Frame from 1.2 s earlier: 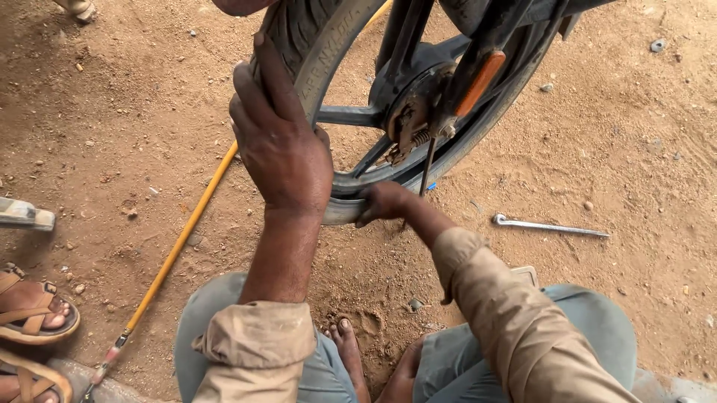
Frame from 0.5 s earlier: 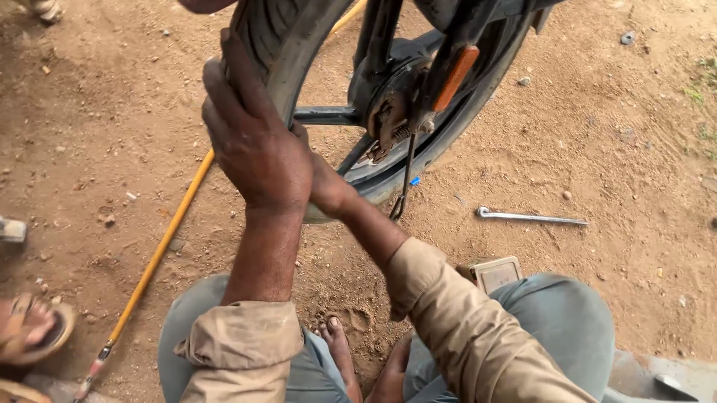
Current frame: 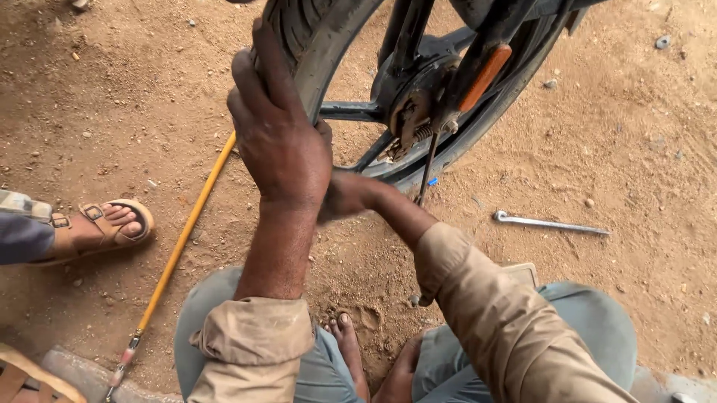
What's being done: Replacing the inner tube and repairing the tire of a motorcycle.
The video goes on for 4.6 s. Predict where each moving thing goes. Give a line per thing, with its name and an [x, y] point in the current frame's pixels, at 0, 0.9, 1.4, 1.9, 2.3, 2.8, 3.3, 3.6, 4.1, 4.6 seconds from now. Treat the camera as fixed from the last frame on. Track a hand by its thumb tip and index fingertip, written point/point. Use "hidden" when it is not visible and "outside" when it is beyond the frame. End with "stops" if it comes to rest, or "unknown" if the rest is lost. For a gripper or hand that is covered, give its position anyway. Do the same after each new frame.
black motorcycle wheel with tire: [401, 97] [401, 93] [396, 98] [398, 95] [397, 96] [397, 97] [396, 95] [396, 96] [416, 110] [437, 123]
left hand: [313, 113]/[256, 32] [313, 111]/[254, 31] [321, 91]/[270, 33] [316, 104]/[250, 34] [315, 110]/[252, 33] [316, 107]/[255, 32] [315, 110]/[255, 35] [308, 100]/[258, 38] [270, 118]/[297, 147] [348, 157]/[355, 165]
right hand: [312, 230]/[293, 190] [304, 185]/[297, 177] [323, 227]/[337, 219] [314, 210]/[309, 186] [307, 226]/[292, 197] [339, 221]/[338, 204] [303, 182]/[301, 163] [336, 233]/[347, 207] [349, 195]/[337, 183] [398, 189]/[377, 175]

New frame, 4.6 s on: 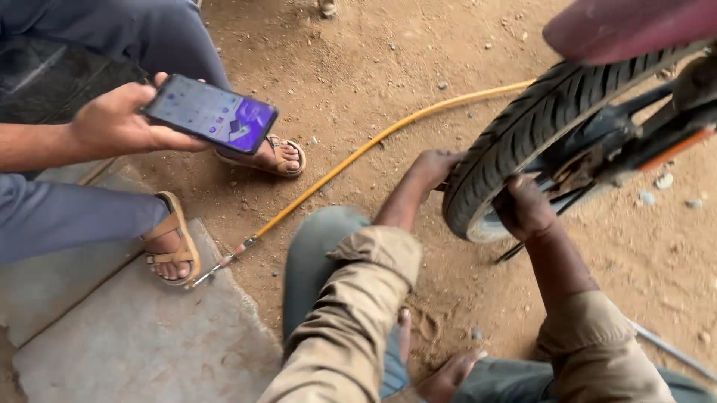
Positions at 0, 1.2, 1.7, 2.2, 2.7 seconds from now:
black motorcycle wheel with tire: [560, 146] [551, 106] [562, 142] [551, 137] [538, 126]
left hand: [463, 150]/[465, 161] [376, 128]/[395, 133] [484, 94]/[450, 73] [463, 169]/[436, 141] [450, 211]/[430, 192]
right hand: [501, 186]/[484, 171] [509, 89]/[490, 98] [445, 190]/[447, 173] [469, 252]/[485, 248] [520, 229]/[536, 228]

